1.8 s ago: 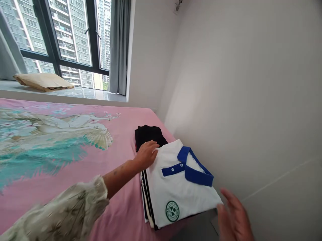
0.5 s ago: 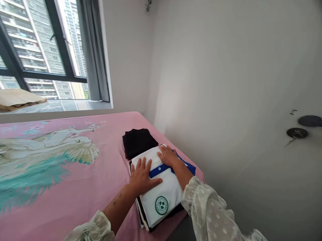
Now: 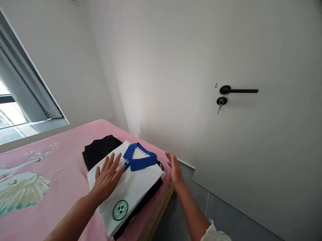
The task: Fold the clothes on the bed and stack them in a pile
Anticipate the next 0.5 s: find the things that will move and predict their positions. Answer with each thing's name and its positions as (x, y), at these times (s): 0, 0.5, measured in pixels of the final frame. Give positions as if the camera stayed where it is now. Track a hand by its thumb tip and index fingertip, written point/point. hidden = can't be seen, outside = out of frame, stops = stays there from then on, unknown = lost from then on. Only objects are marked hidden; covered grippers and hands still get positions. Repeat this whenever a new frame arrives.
right hand: (174, 155)/(167, 152) (163, 172)/(163, 165)

